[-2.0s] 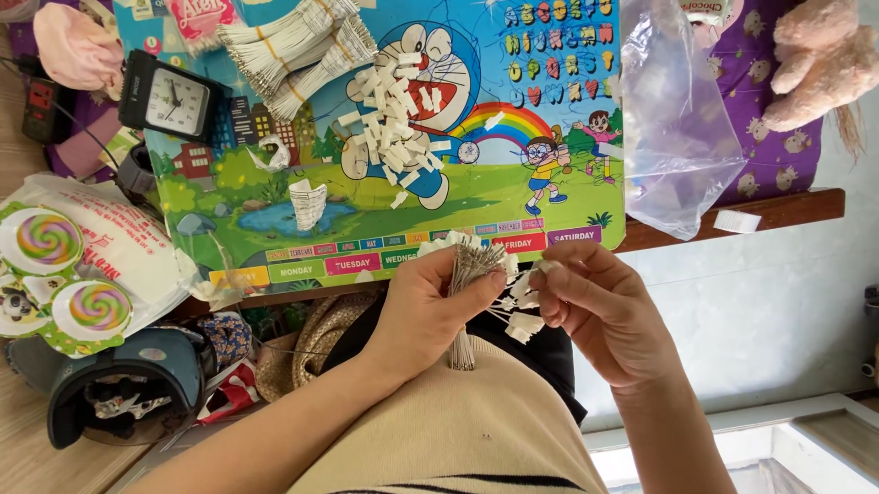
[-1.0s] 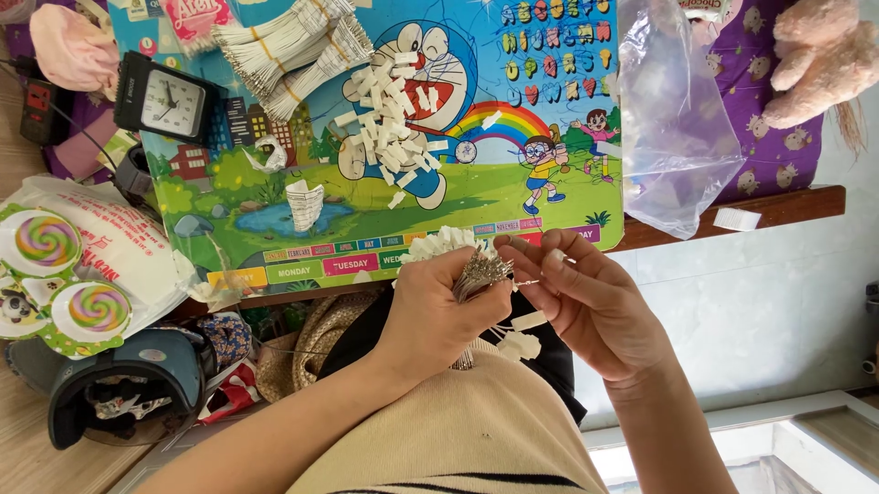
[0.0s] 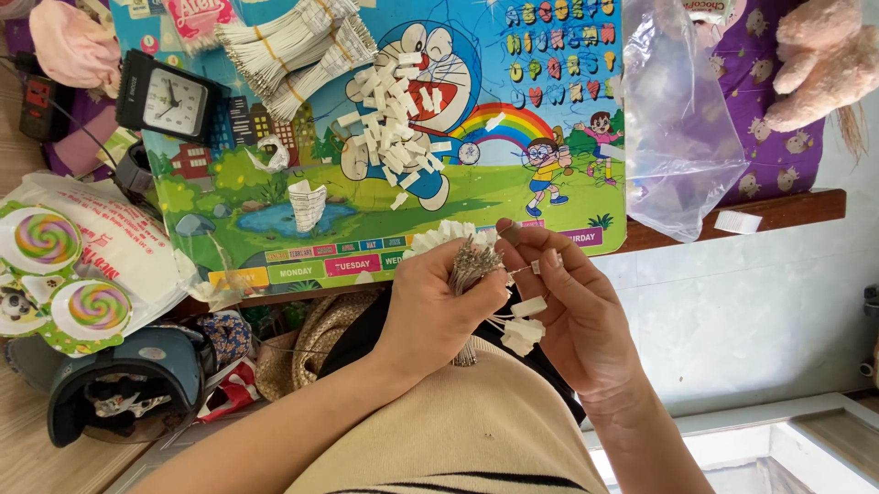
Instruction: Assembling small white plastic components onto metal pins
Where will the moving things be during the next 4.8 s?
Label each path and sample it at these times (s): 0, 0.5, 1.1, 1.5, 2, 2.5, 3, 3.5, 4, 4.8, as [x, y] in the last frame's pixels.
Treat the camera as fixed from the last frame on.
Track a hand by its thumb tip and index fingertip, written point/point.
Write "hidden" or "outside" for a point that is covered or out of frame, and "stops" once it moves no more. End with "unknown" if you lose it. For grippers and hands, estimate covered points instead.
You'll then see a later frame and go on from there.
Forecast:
bundle of white wires with metal pins: [470, 281] [469, 280] [404, 274] [370, 236] [356, 187] [306, 235] [330, 233] [389, 269] [442, 320] [476, 371]
handful of white plastic connectors: hidden hidden hidden hidden hidden hidden hidden [495, 86] [589, 217] [587, 410]
left hand: [501, 276]/[480, 296] [498, 279]/[491, 287] [385, 235]/[397, 257] [355, 221]/[378, 225] [344, 172]/[356, 182] [283, 204]/[301, 210] [304, 190]/[325, 197] [367, 220]/[388, 196] [448, 288]/[468, 286] [516, 358]/[519, 342]
right hand: [549, 252]/[524, 234] [517, 260]/[492, 242] [483, 131]/[498, 97] [397, 201]/[372, 120] [397, 157]/[407, 148] [401, 158]/[405, 153] [409, 144]/[406, 141] [514, 31]/[483, 34] [601, 170]/[573, 132] [559, 355]/[539, 344]

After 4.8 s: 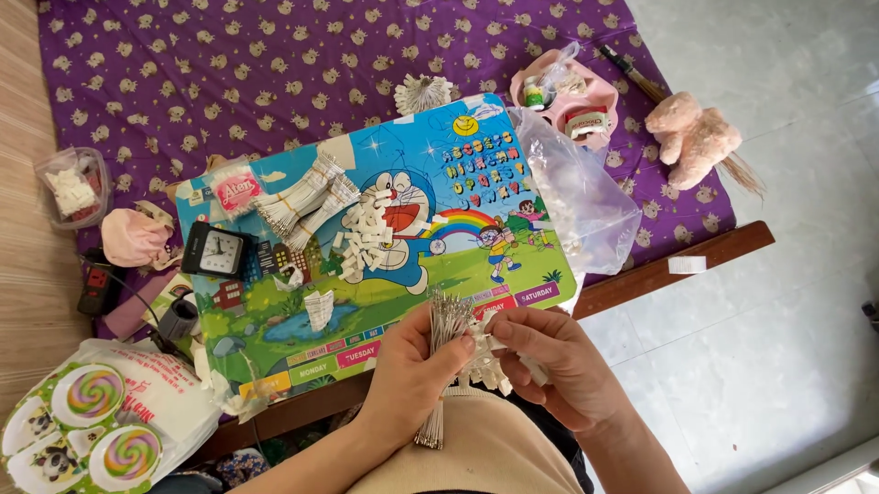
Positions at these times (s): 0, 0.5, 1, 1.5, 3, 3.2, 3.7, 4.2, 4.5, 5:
bundle of white wires with metal pins: [448, 354] [446, 378] [448, 379] [462, 388] stops
handful of white plastic connectors: [530, 365] [534, 387] [522, 387] [544, 374] [524, 370] [535, 390] [530, 399] [547, 357] [546, 385] [546, 383]
left hand: [472, 338]/[472, 329] [466, 361]/[458, 369] [471, 363]/[464, 368] [485, 369]/[481, 374] [484, 373]/[477, 391] [480, 373]/[474, 392] [482, 377]/[481, 384] [479, 372]/[477, 379] [478, 374]/[478, 372] [483, 372]/[477, 380]
right hand: [499, 329]/[487, 328] [500, 352]/[495, 352] [489, 348]/[491, 354] [520, 341]/[506, 324] [504, 363]/[499, 356] [512, 359]/[502, 356] [498, 369]/[489, 368] [533, 335]/[517, 314] [514, 359]/[495, 346] [520, 346]/[478, 346]

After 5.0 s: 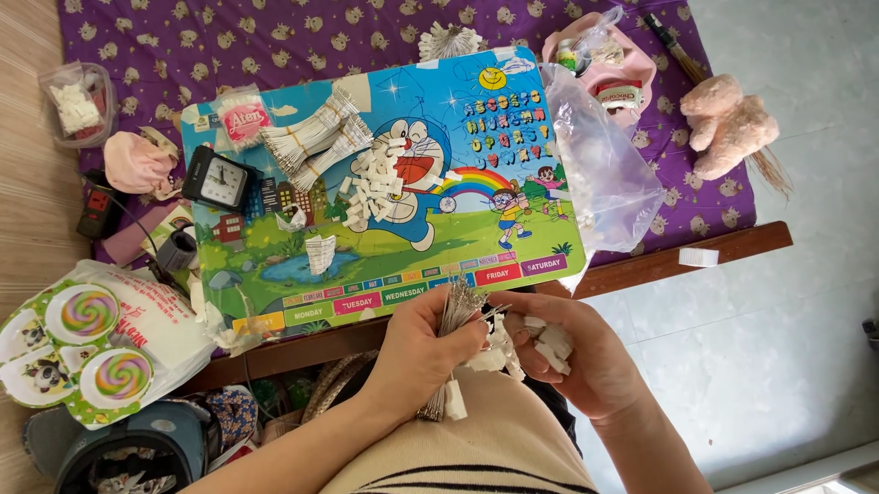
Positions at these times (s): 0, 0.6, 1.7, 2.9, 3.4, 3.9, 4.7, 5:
handful of white plastic connectors: [551, 344] [544, 352] [544, 359] [525, 345] [530, 330] [535, 317] [543, 317] hidden
left hand: [485, 326]/[479, 333] [488, 321]/[478, 327] [473, 315]/[478, 316] [483, 319]/[487, 322] [477, 323]/[471, 335] [474, 318]/[486, 302] [484, 322]/[491, 315] [483, 321]/[485, 321]
right hand: [528, 304]/[484, 300] [511, 308]/[499, 318] [509, 331]/[490, 307] [513, 288]/[501, 301] [490, 297]/[489, 314] [544, 287]/[517, 275] [496, 319]/[501, 308] [494, 322]/[496, 316]

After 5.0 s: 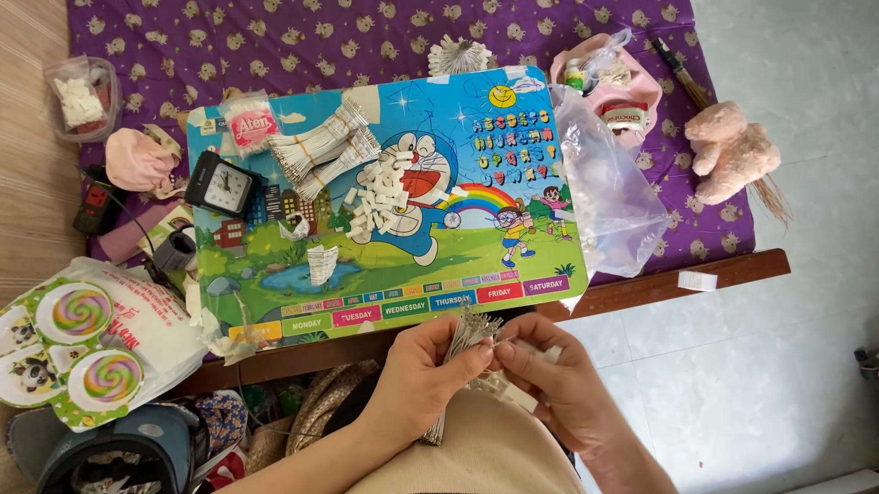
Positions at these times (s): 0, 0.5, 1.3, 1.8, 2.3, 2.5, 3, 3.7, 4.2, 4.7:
handful of white plastic connectors: hidden hidden [545, 349] [560, 350] [562, 353] [556, 358] [567, 348] [549, 344] [545, 331] [538, 362]
left hand: [491, 350]/[493, 350] [474, 335]/[480, 338] [481, 347]/[481, 352] [489, 356]/[474, 371] [487, 357]/[479, 366] [481, 353]/[470, 366] [481, 356]/[462, 367] [483, 338]/[481, 355] [479, 341]/[475, 348] [483, 347]/[489, 341]
right hand: [501, 350]/[503, 343] [497, 333]/[492, 338] [536, 327]/[519, 312] [529, 356]/[512, 337] [518, 353]/[501, 341] [510, 362]/[492, 350] [523, 343]/[503, 342] [508, 343]/[495, 327] [546, 297]/[527, 292] [514, 340]/[499, 328]

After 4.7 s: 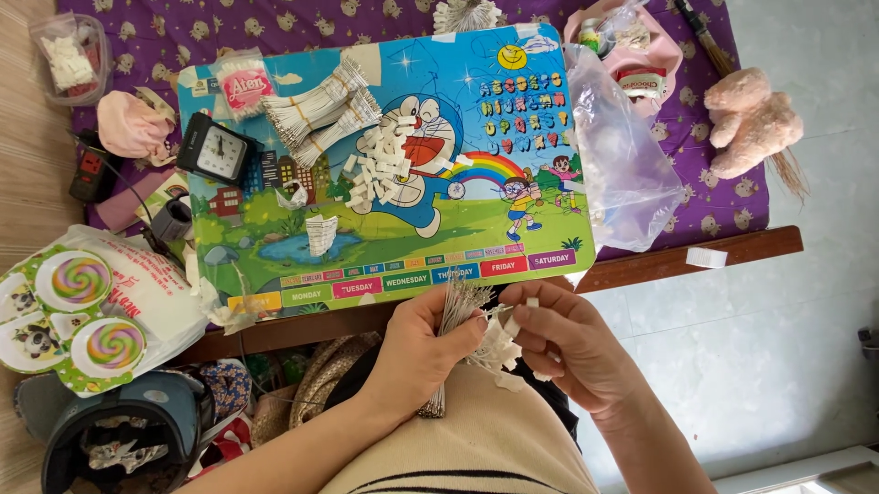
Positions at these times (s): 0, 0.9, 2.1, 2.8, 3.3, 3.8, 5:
handful of white plastic connectors: [541, 336] hidden [536, 321] [538, 321] [535, 320] [555, 316] hidden
left hand: [485, 320]/[492, 314] [486, 317]/[490, 313] [479, 325]/[469, 333] [486, 326]/[490, 329] [484, 323]/[487, 330] [484, 317]/[485, 309] [482, 309]/[488, 299]
right hand: [517, 314]/[502, 300] [502, 299]/[493, 293] [506, 328]/[491, 314] [508, 330]/[492, 311] [502, 326]/[486, 313] [547, 298]/[524, 271] [514, 299]/[490, 288]

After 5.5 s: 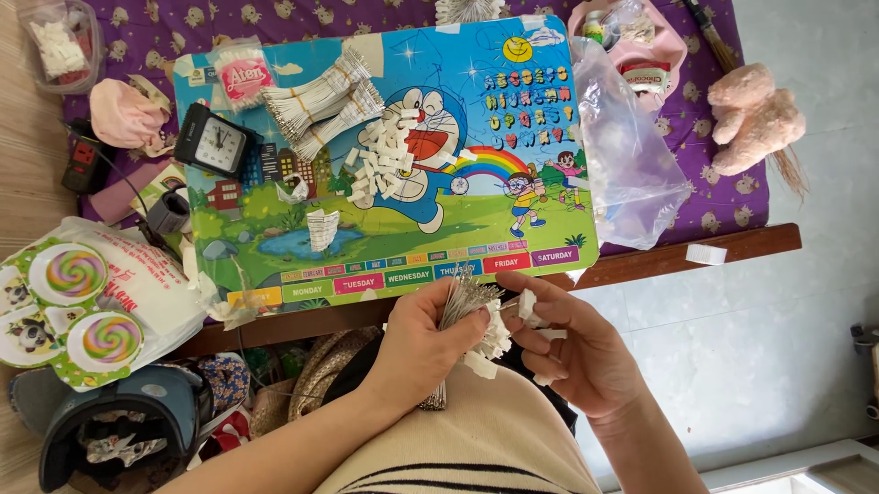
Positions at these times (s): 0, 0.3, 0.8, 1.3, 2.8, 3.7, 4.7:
handful of white plastic connectors: [547, 333] [552, 330] hidden hidden [536, 356] [532, 321] [532, 316]
left hand: [488, 313]/[491, 313] [487, 317]/[477, 328] [481, 324]/[464, 335] [474, 315]/[460, 328] [491, 325]/[489, 325] [488, 325]/[481, 336] [487, 324]/[464, 337]
right hand: [540, 313]/[501, 280] [538, 305]/[515, 295] [529, 306]/[508, 309] [514, 305]/[491, 311] [508, 315]/[494, 316] [516, 334]/[499, 294] [530, 324]/[514, 311]

